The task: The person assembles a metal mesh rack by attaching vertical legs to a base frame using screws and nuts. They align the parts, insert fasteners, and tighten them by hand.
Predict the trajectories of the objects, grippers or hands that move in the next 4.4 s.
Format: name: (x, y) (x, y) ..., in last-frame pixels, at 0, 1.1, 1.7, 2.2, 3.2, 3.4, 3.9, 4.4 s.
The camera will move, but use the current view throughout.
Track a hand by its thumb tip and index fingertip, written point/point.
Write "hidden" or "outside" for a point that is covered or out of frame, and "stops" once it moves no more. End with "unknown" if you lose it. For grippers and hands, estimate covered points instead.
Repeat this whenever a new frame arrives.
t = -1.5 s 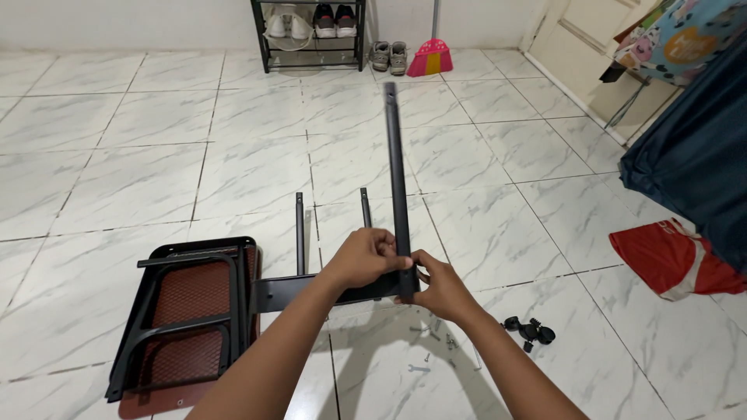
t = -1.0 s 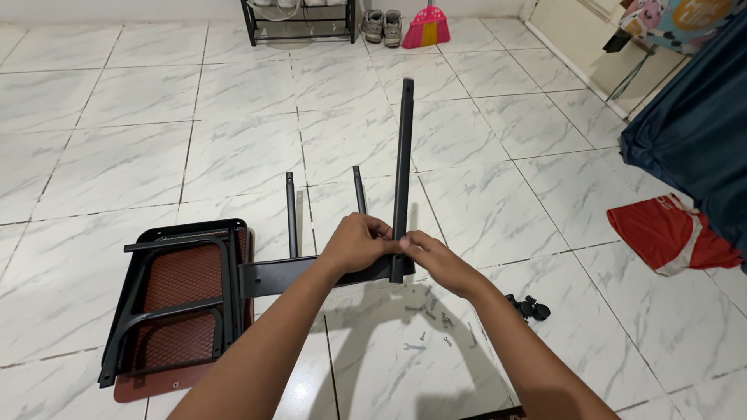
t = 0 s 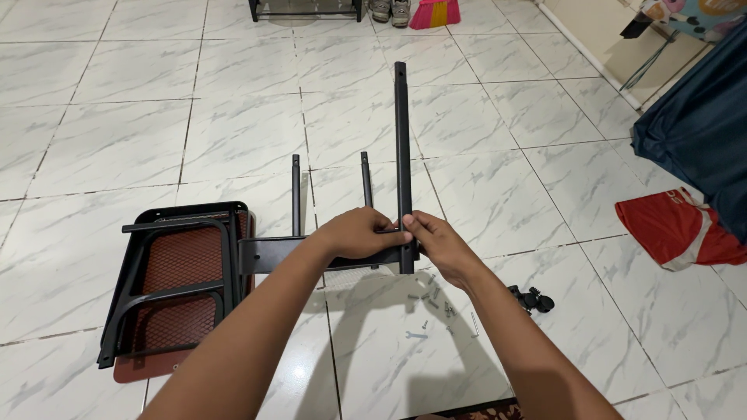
long black metal leg tube: (404, 168) (397, 165) (401, 159) (401, 154) (399, 155) stops
left hand: (405, 236)/(376, 250) (407, 236)/(392, 242) (408, 229)/(387, 241) (408, 224)/(387, 239) (403, 226)/(395, 231) stops
right hand: (407, 217)/(399, 234) (404, 214)/(390, 222) (437, 278)/(436, 281) (432, 304)/(430, 299) (401, 239)/(410, 237) (411, 235)/(411, 234) (411, 237)/(413, 241) (407, 228)/(408, 236)

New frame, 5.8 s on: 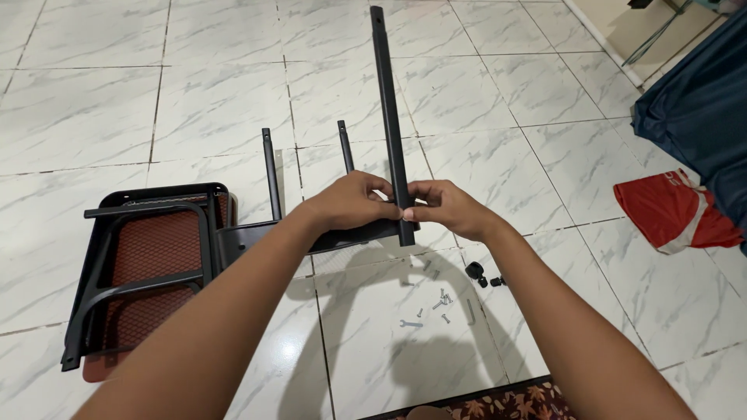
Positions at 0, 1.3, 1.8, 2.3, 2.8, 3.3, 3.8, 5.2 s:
small silver nut: hidden hidden hidden (400, 281) (363, 186) hidden hidden hidden
left hand: (397, 216)/(393, 209) (388, 321)/(396, 317) (382, 222)/(392, 214) (396, 286)/(399, 283) (365, 181)/(364, 189) (381, 224)/(386, 235) (388, 227)/(389, 238) (391, 222)/(401, 228)
right hand: (406, 215)/(396, 205) (401, 220)/(390, 212) (401, 214)/(386, 204) (403, 228)/(389, 217) (399, 230)/(386, 220) (402, 235)/(392, 215) (404, 233)/(396, 214) (406, 230)/(397, 211)

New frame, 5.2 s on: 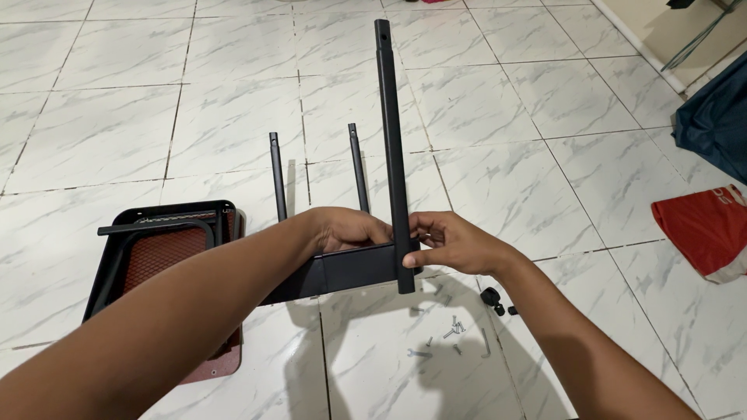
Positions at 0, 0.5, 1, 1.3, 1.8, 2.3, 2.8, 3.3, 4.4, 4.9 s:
left hand: (394, 253)/(405, 258) (393, 252)/(399, 259) (393, 252)/(403, 258) (392, 251)/(398, 259) (395, 251)/(398, 262) (399, 256)/(402, 266) (397, 255)/(404, 261) (390, 258)/(407, 258) (392, 227)/(400, 239) (418, 232)/(407, 235)
right hand: (407, 266)/(398, 243) (408, 267)/(398, 243) (408, 267)/(398, 245) (409, 267)/(398, 243) (409, 267)/(400, 245) (411, 271)/(401, 248) (412, 268)/(401, 246) (412, 268)/(402, 247) (413, 267)/(401, 244) (407, 266)/(415, 248)

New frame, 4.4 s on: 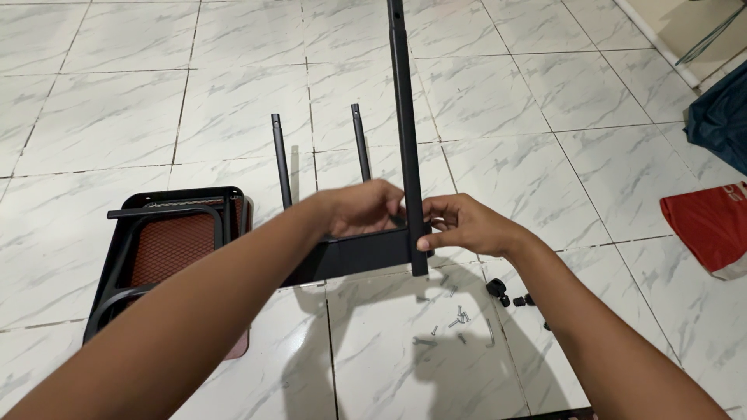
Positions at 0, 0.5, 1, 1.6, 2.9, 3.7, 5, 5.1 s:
long black metal leg tube: (407, 134) (398, 134) (408, 133) (410, 132) (403, 122) (405, 125) (399, 120) (397, 122)
silver Allen key: (489, 330) (489, 330) (489, 330) (489, 330) (436, 246) (430, 246) (426, 238) (419, 242)
left hand: (402, 211)/(409, 224) (428, 215)/(416, 220) (418, 214)/(409, 201) (418, 212)/(408, 193) (416, 205)/(407, 188) stops
right hand: (422, 251)/(410, 228) (416, 249)/(424, 232) (427, 242)/(417, 212) (441, 348)/(442, 342) (447, 254)/(451, 251) (438, 252)/(442, 248) (435, 248)/(434, 245) (428, 249)/(429, 246)

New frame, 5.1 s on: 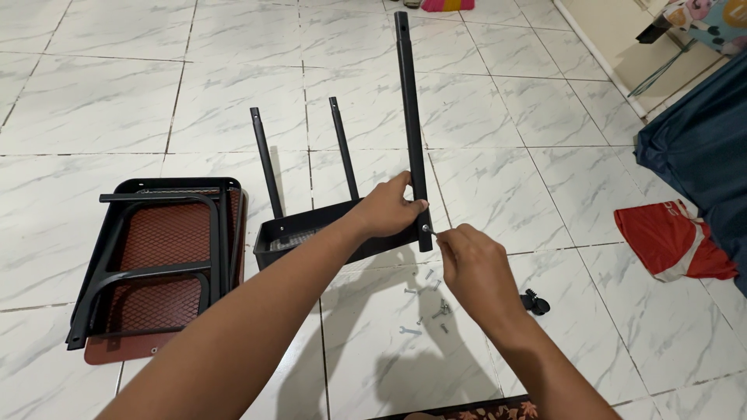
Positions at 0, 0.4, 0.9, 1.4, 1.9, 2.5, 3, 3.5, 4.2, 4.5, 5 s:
right hand: (441, 240)/(442, 238) (440, 239)/(442, 233) (445, 248)/(445, 232) (445, 236)/(450, 223) (448, 236)/(450, 232) (450, 224)/(450, 224) (449, 237)/(450, 231) (446, 229)/(460, 243) (444, 232)/(441, 230) (436, 241)/(435, 222) (436, 232)/(438, 222)

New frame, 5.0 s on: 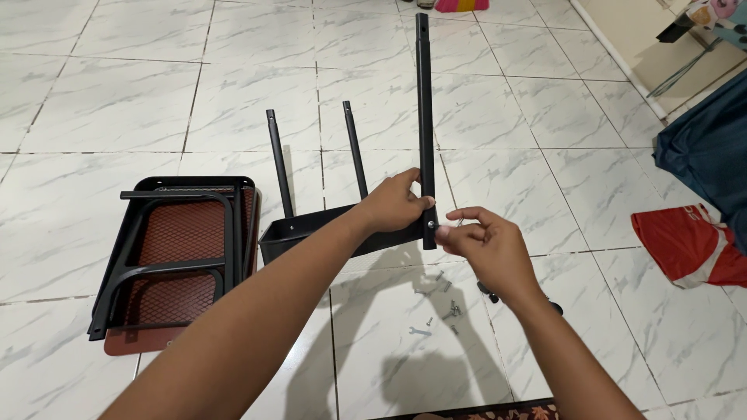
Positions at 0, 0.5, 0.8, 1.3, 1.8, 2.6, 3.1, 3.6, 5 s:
small silver screw: (432, 224) (431, 227) (431, 226) (430, 228) (428, 227) (425, 229) (425, 232) (424, 237) (422, 231)
silver Allen key: (453, 225) (441, 232) (441, 234) (444, 232) (438, 230) (437, 234) (441, 237) (469, 302) (473, 341)
left hand: (431, 201)/(421, 186) (428, 203)/(418, 187) (428, 202)/(417, 188) (428, 206)/(419, 190) (428, 203)/(418, 191) (425, 206)/(415, 193) (425, 209)/(417, 194) (424, 214)/(415, 198) (428, 183)/(414, 196)
right hand: (444, 229)/(446, 220) (447, 230)/(445, 254) (443, 227)/(438, 231) (445, 211)/(439, 220) (446, 235)/(459, 244) (432, 243)/(431, 223) (448, 226)/(448, 251) (470, 299)/(472, 321) (493, 278)/(497, 259)

